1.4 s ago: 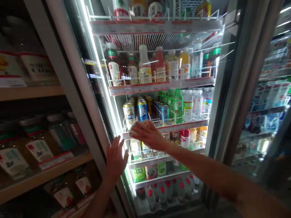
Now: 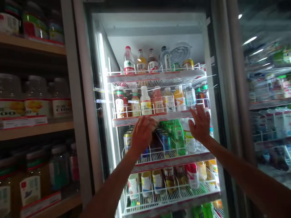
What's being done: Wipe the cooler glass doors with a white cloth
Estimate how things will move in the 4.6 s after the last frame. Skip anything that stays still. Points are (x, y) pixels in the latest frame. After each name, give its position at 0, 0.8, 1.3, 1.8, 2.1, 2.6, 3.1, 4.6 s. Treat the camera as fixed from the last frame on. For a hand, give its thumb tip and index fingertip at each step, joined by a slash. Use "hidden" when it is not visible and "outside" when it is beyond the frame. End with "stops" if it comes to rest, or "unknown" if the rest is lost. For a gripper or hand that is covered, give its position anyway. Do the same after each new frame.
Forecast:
white cloth: (150, 124) (149, 116) (155, 120) (161, 131) (114, 110) (121, 119) (130, 119) (139, 117)
left hand: (149, 131)/(154, 121) (154, 124)/(157, 114) (156, 126)/(161, 118) (159, 138)/(168, 132) (124, 116)/(120, 105) (128, 127)/(129, 116) (137, 127)/(138, 117) (141, 124)/(145, 115)
right hand: (189, 120)/(189, 108) (192, 112)/(193, 101) (194, 112)/(193, 102) (194, 112)/(193, 102) (194, 112)/(193, 102) (194, 112)/(194, 103) stops

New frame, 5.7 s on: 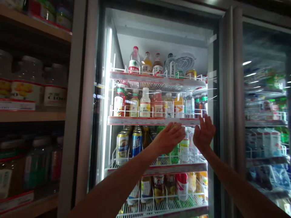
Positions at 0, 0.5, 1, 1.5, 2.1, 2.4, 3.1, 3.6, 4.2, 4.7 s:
white cloth: (177, 130) (174, 128) (150, 117) (120, 119) (124, 140) (115, 132) (142, 146) (155, 139) (141, 107) (140, 99)
left hand: (177, 137)/(184, 131) (173, 138)/(180, 132) (154, 125)/(159, 117) (128, 129)/(131, 119) (126, 151)/(132, 141) (122, 142)/(126, 133) (140, 153)/(149, 147) (153, 149)/(162, 143) (145, 116)/(150, 106) (146, 110)/(150, 100)

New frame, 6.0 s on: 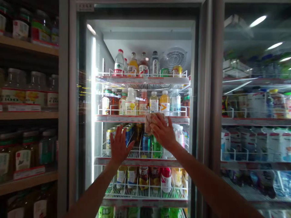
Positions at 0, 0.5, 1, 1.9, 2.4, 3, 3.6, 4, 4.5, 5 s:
white cloth: (153, 122) (168, 141) (176, 171) (120, 192) (103, 199) (129, 196) (140, 204) (163, 201) (178, 216) outside
left hand: (134, 140)/(126, 128) (132, 142)/(125, 130) (127, 156)/(126, 146) (101, 196)/(97, 192) (93, 209)/(88, 200) outside outside outside outside outside
right hand: (154, 127)/(152, 123) (162, 149)/(159, 141) (173, 176)/(167, 167) (120, 205)/(112, 200) (107, 207)/(97, 204) (127, 212)/(120, 204) (138, 217)/(132, 208) (160, 211)/(157, 200) outside/(171, 213) outside

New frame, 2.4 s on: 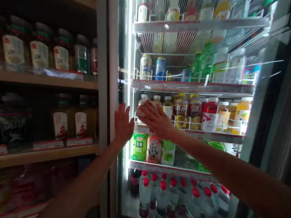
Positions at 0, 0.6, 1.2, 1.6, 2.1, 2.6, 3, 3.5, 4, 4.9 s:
white cloth: (145, 111) (176, 110) (188, 121) (223, 116) (243, 133) (243, 138) (214, 128) (183, 119) (161, 121) (162, 117)
left hand: (133, 120)/(129, 107) (147, 152)/(150, 139) (157, 157)/(160, 143) (167, 154)/(172, 142) (171, 152)/(175, 139) (169, 154)/(175, 141) (153, 151)/(156, 138) (142, 155)/(145, 140) (132, 156)/(136, 141) (132, 143)/(133, 129)
right hand: (148, 120)/(139, 112) (171, 128)/(164, 117) (185, 135)/(178, 124) (215, 128)/(212, 116) (232, 145)/(232, 131) (229, 150)/(229, 136) (207, 143)/(202, 129) (178, 132)/(173, 120) (159, 134)/(152, 125) (159, 131)/(153, 122)

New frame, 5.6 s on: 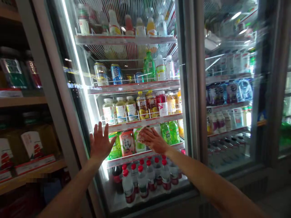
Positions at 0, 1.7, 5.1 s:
white cloth: (145, 134) (176, 125) (150, 148)
left hand: (115, 135)/(107, 124) (120, 140)/(109, 127) (120, 156)/(113, 140)
right hand: (146, 141)/(138, 139) (168, 132)/(167, 123) (149, 157)/(146, 150)

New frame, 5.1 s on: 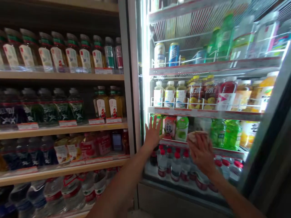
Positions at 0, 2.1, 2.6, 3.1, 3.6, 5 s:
white cloth: (196, 139) hidden (244, 150) (249, 157) (224, 154) (153, 132)
left hand: (163, 134)/(160, 119) (164, 136)/(161, 121) (165, 140)/(162, 128) (164, 143)/(163, 130) (162, 149)/(163, 139) (142, 138)/(143, 128)

